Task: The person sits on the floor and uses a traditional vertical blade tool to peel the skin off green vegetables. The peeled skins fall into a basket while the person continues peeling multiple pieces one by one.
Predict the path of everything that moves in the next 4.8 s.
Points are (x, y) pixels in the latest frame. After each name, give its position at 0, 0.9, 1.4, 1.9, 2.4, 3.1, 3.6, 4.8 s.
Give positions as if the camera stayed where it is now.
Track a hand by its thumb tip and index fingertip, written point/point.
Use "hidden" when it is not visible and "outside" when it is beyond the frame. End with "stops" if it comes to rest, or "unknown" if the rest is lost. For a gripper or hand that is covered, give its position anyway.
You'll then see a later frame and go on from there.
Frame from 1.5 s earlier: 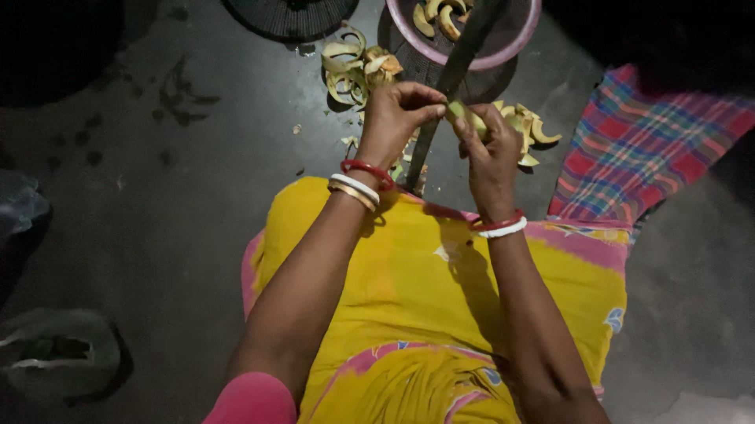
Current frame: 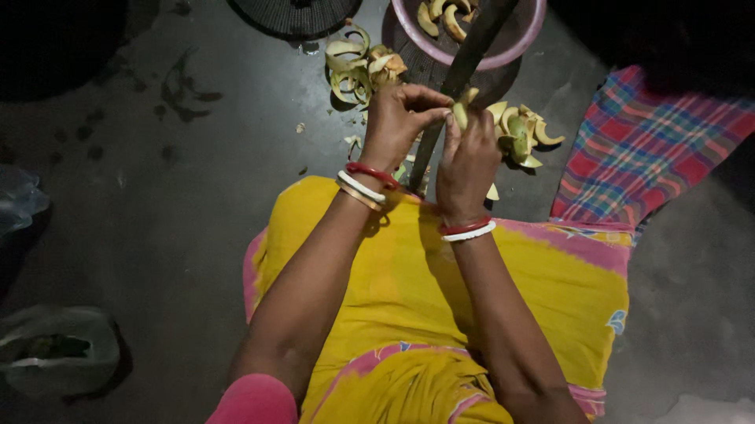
curved green vegetable slice: (461, 111) (464, 122) (533, 54) hidden hidden hidden hidden hidden
curved green vegetable slice: (519, 137) (519, 137) (519, 137) (519, 137) (539, 126) (498, 110) (490, 122) (483, 99)
left hand: (446, 110)/(447, 99) (438, 112)/(438, 105) (417, 99)/(420, 91) (419, 92)/(421, 85) (423, 90)/(424, 86) (478, 168)/(489, 130) (452, 141)/(458, 121) (462, 111)/(465, 80)
right hand: (450, 116)/(463, 110) (480, 139)/(468, 122) (540, 66)/(526, 55) (543, 137)/(551, 127) (529, 141)/(546, 123) (490, 136)/(479, 113) (507, 83)/(493, 85) (501, 63)/(484, 62)

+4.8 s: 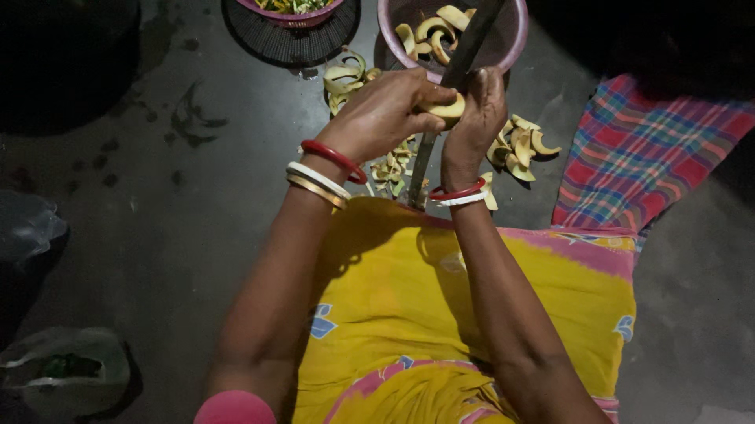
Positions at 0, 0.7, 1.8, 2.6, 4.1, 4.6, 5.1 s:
curved green vegetable slice: (447, 110) (434, 126) (433, 135) (439, 120) (401, 140) (381, 134) (417, 137)
left hand: (443, 124)/(444, 94) (428, 129)/(411, 124) (429, 142)/(430, 127) (435, 125)/(443, 105) (426, 127)/(428, 114) (414, 129)/(426, 108) (413, 123)/(423, 105)
right hand: (479, 76)/(463, 77) (457, 100)/(451, 95) (454, 108)/(450, 102) (465, 91)/(461, 89) (452, 105)/(441, 122) (387, 149)/(395, 124) (392, 156)/(382, 129)

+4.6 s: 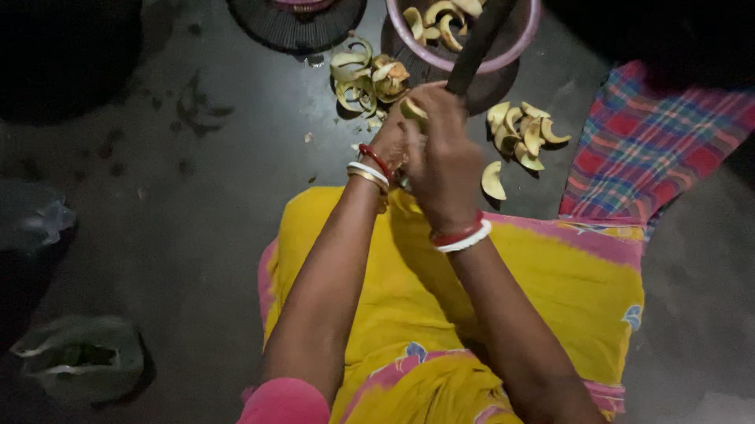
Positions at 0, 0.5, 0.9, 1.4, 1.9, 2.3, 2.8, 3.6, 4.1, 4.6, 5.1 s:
curved green vegetable slice: (415, 112) (447, 115) (466, 114) (468, 112) (458, 121) (464, 149) (494, 184) (459, 136) (471, 140) (469, 130) (483, 134)
left hand: (435, 110)/(447, 89) (433, 104)/(443, 86) (450, 116)/(448, 87) (450, 115)/(448, 84) (447, 110)/(447, 83) (448, 111)/(447, 84) (450, 110)/(448, 81) (435, 115)/(438, 95) (445, 118)/(455, 114) (447, 111)/(455, 94) (456, 110)/(460, 102)
right hand: (413, 129)/(422, 104) (415, 138)/(405, 110) (446, 148)/(428, 135) (473, 160)/(470, 136) (452, 147)/(453, 139) (466, 176)/(471, 176) (491, 208)/(488, 205) (460, 155)/(477, 130) (447, 163)/(456, 133) (474, 153)/(475, 139) (504, 158)/(497, 135)

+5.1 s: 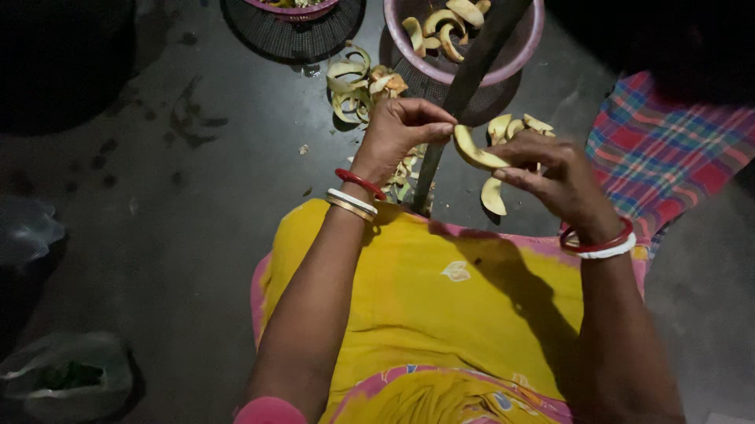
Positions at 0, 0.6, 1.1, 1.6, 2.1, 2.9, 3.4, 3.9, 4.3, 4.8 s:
curved green vegetable slice: (475, 152) (475, 148) (466, 144) (463, 139) (462, 130) (467, 125) (470, 123) (471, 127) (473, 149) (467, 150)
left hand: (448, 128)/(452, 120) (450, 127)/(451, 118) (446, 133)/(445, 118) (443, 127)/(446, 115) (447, 129)/(447, 118) (448, 130)/(450, 117) (450, 131)/(454, 116) (446, 129)/(446, 121) (426, 119)/(416, 90) (441, 136)/(446, 125)
right hand: (496, 176)/(489, 152) (495, 172)/(488, 152) (477, 170)/(476, 153) (468, 161)/(469, 147) (459, 152)/(463, 148) (454, 143)/(461, 138) (449, 133)/(464, 142) (476, 138)/(466, 132) (495, 171)/(479, 155) (484, 175)/(470, 159)

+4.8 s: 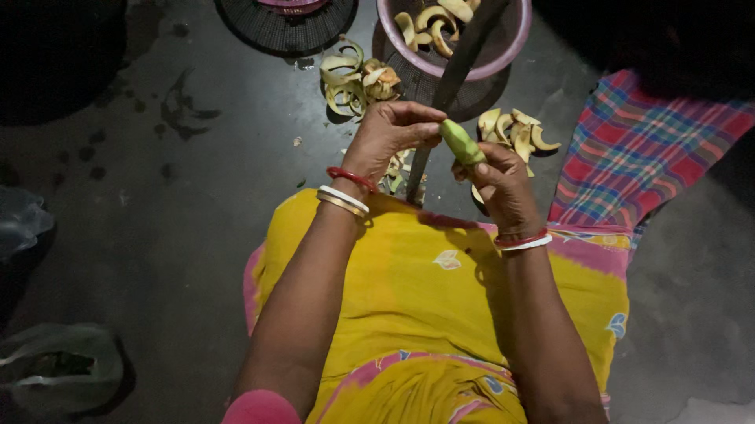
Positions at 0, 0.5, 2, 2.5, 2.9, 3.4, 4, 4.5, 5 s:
curved green vegetable slice: (461, 141) (465, 143) (456, 133) (455, 126) (459, 125) (461, 118) (463, 117) (463, 116) (466, 135)
left hand: (436, 127)/(441, 116) (440, 124)/(442, 120) (439, 126)/(441, 109) (441, 123)/(442, 108) (442, 128)/(444, 109) (445, 122)/(444, 109) (445, 123)/(444, 109) (444, 126)/(445, 114) (421, 118)/(408, 119)
right hand: (477, 166)/(464, 150) (480, 165)/(473, 149) (464, 152)/(458, 139) (452, 142)/(450, 136) (456, 143)/(452, 140) (453, 136)/(452, 133) (451, 129)/(452, 124) (454, 131)/(451, 129) (488, 162)/(470, 133)

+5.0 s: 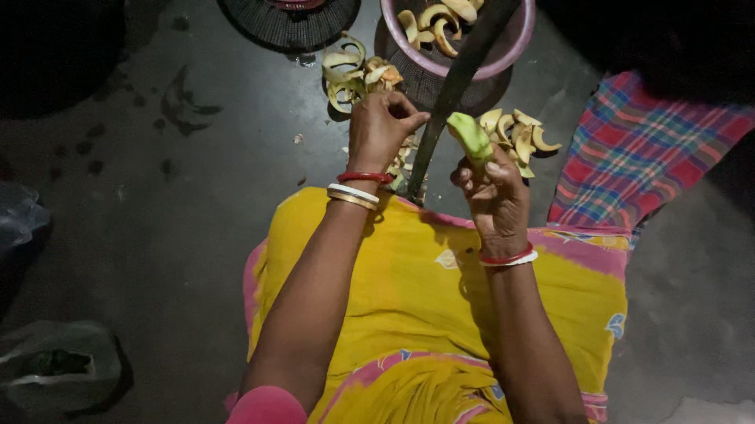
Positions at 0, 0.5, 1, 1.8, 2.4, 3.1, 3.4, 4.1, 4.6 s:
curved green vegetable slice: (471, 137) (465, 138) (463, 135) (463, 114) (468, 135) (463, 137) (464, 116) stops
left hand: (425, 119)/(412, 119) (442, 121)/(446, 113) (445, 113)/(447, 108) (450, 113)/(450, 102) (445, 119)/(446, 105) (445, 118)/(446, 107) (444, 115)/(445, 106) (447, 127)/(450, 109) (444, 121)/(447, 106)
right hand: (493, 164)/(474, 135) (473, 165)/(464, 142) (466, 162)/(461, 145) (457, 137)/(453, 127) (480, 159)/(461, 144) (472, 160)/(467, 150) (469, 128)/(460, 129) (457, 151)/(463, 138) (449, 148)/(460, 147)

